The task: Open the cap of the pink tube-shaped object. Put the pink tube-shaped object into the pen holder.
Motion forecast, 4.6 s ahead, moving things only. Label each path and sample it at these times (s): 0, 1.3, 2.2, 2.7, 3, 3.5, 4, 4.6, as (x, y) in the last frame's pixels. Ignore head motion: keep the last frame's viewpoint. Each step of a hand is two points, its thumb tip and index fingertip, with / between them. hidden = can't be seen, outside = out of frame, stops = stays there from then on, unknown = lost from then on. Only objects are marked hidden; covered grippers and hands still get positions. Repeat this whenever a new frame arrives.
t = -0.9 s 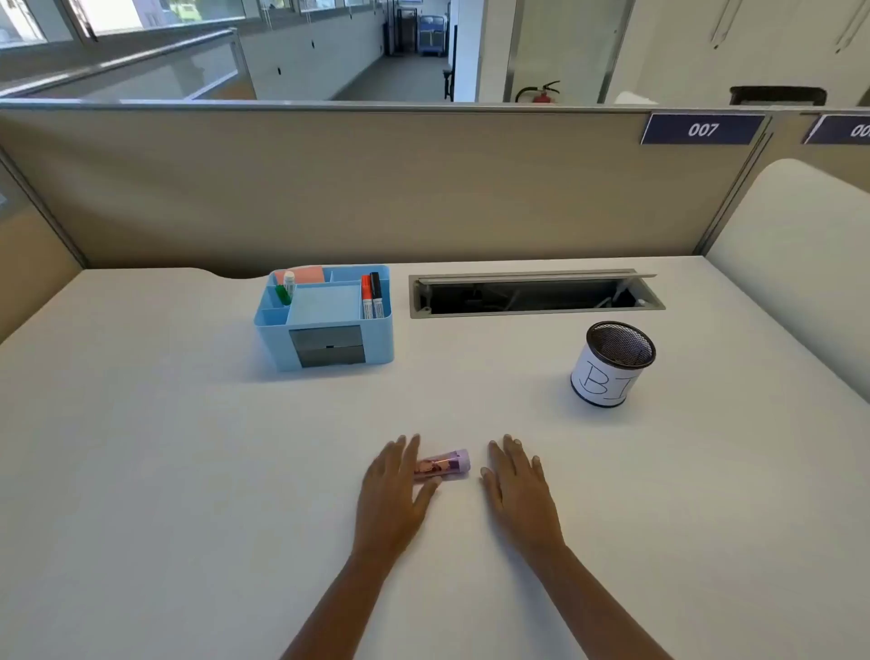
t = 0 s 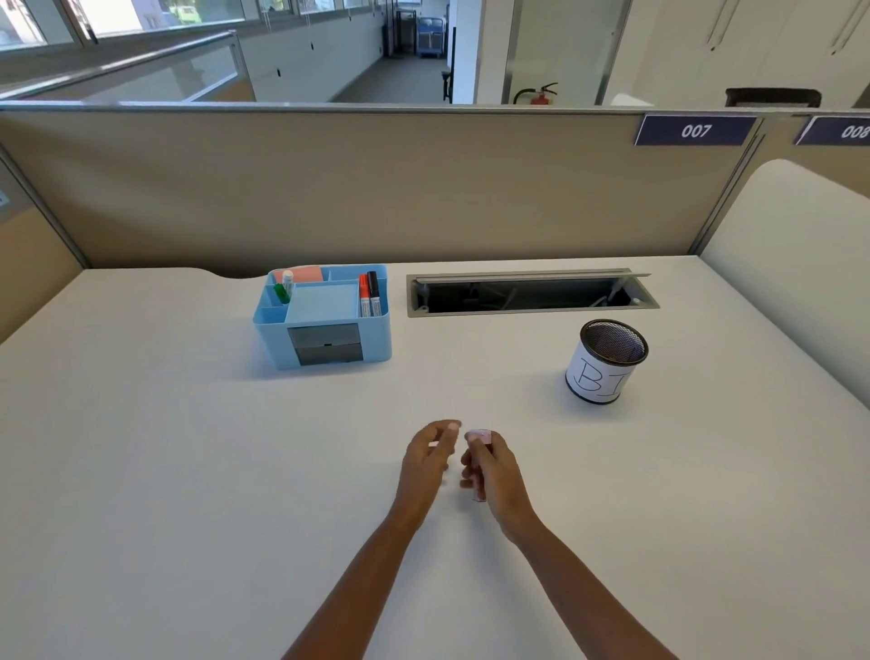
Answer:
pink translucent tube: (478, 469) (497, 456) (635, 358) (645, 326) (642, 332) (635, 336) (636, 328) (576, 337)
small lilac tube cap: (480, 435) hidden (434, 468) stops
left hand: (450, 425)/(463, 422) (441, 463)/(441, 446) (549, 400)/(513, 367) (627, 363)/(572, 321) (642, 366)/(587, 321) (641, 366)/(590, 325) (643, 367)/(590, 325) (563, 355)/(545, 328)
right hand: (472, 432)/(461, 438) (480, 467)/(487, 439) (620, 368)/(631, 350) (633, 329)/(640, 319) (632, 336)/(634, 324) (634, 332)/(634, 320) (640, 328)/(642, 318) (592, 345)/(579, 348)

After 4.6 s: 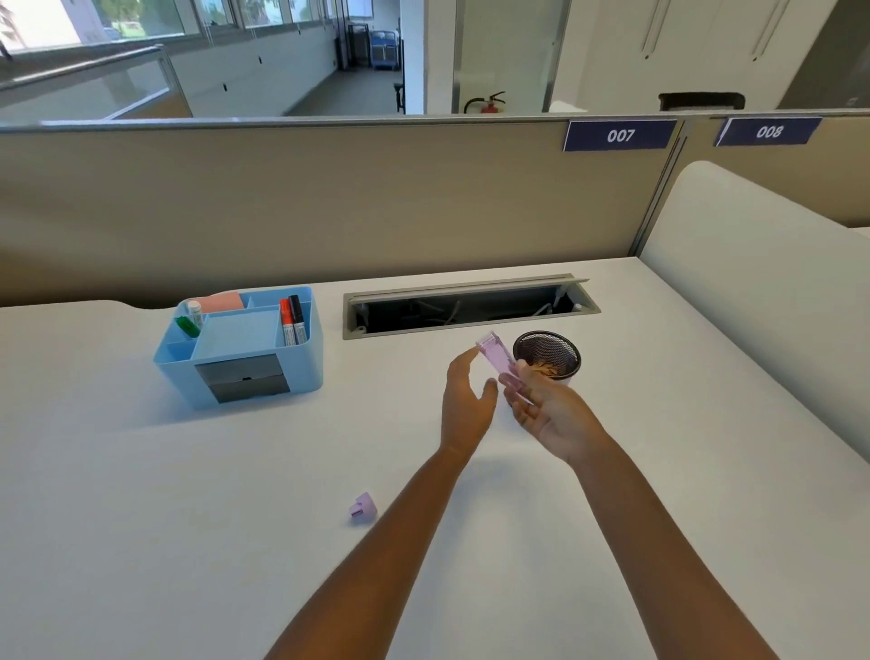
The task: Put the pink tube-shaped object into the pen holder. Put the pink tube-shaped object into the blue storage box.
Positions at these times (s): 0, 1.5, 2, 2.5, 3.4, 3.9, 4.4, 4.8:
pink translucent tube: (499, 357) (357, 459) (363, 461) (363, 465) (372, 456) (290, 369) (244, 339) (244, 342)
small lilac tube cap: (363, 508) (398, 430) (386, 443) (388, 450) (372, 428) (273, 360) (227, 342) (225, 344)
left hand: (492, 374)/(474, 346) (361, 462)/(353, 436) (369, 459)/(363, 433) (375, 465)/(368, 439) (362, 457)/(366, 434) (292, 443)/(268, 413) (269, 439)/(239, 411) (266, 443)/(236, 418)
right hand: (516, 364)/(505, 367) (392, 436)/(391, 421) (384, 447)/(378, 425) (380, 454)/(379, 432) (364, 452)/(368, 450) (275, 374)/(291, 361) (242, 346)/(242, 324) (241, 354)/(244, 327)

